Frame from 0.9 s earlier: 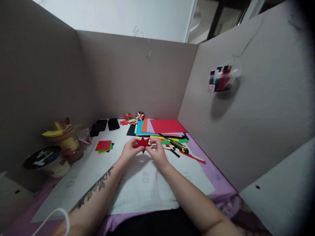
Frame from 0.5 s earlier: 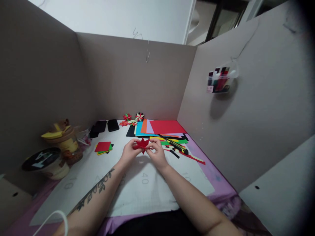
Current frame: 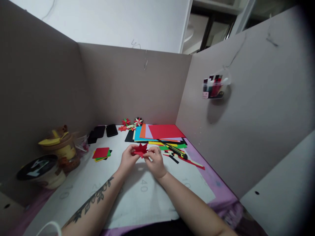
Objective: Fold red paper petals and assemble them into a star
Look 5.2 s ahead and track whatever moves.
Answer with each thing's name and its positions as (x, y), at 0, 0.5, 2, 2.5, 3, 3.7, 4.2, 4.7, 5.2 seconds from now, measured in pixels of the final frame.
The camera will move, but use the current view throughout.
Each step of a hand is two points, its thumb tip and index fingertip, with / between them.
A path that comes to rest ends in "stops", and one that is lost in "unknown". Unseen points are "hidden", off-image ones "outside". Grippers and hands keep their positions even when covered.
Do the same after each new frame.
red paper star: (141, 150) (140, 151) (143, 156) (145, 153) (146, 153) (146, 155) (145, 154) (144, 153) (143, 156)
left hand: (141, 154)/(139, 148) (140, 153)/(138, 147) (143, 153)/(144, 154) (145, 156)/(142, 153) (147, 157)/(144, 154) (148, 158)/(145, 157) (146, 156)/(143, 153) (144, 153)/(140, 150) (144, 156)/(142, 152)
right hand: (146, 155)/(143, 157) (146, 156)/(142, 156) (147, 153)/(144, 154) (149, 150)/(147, 149) (148, 150)/(147, 151) (147, 152)/(147, 154) (147, 152)/(147, 153) (147, 153)/(150, 142) (146, 155)/(148, 147)

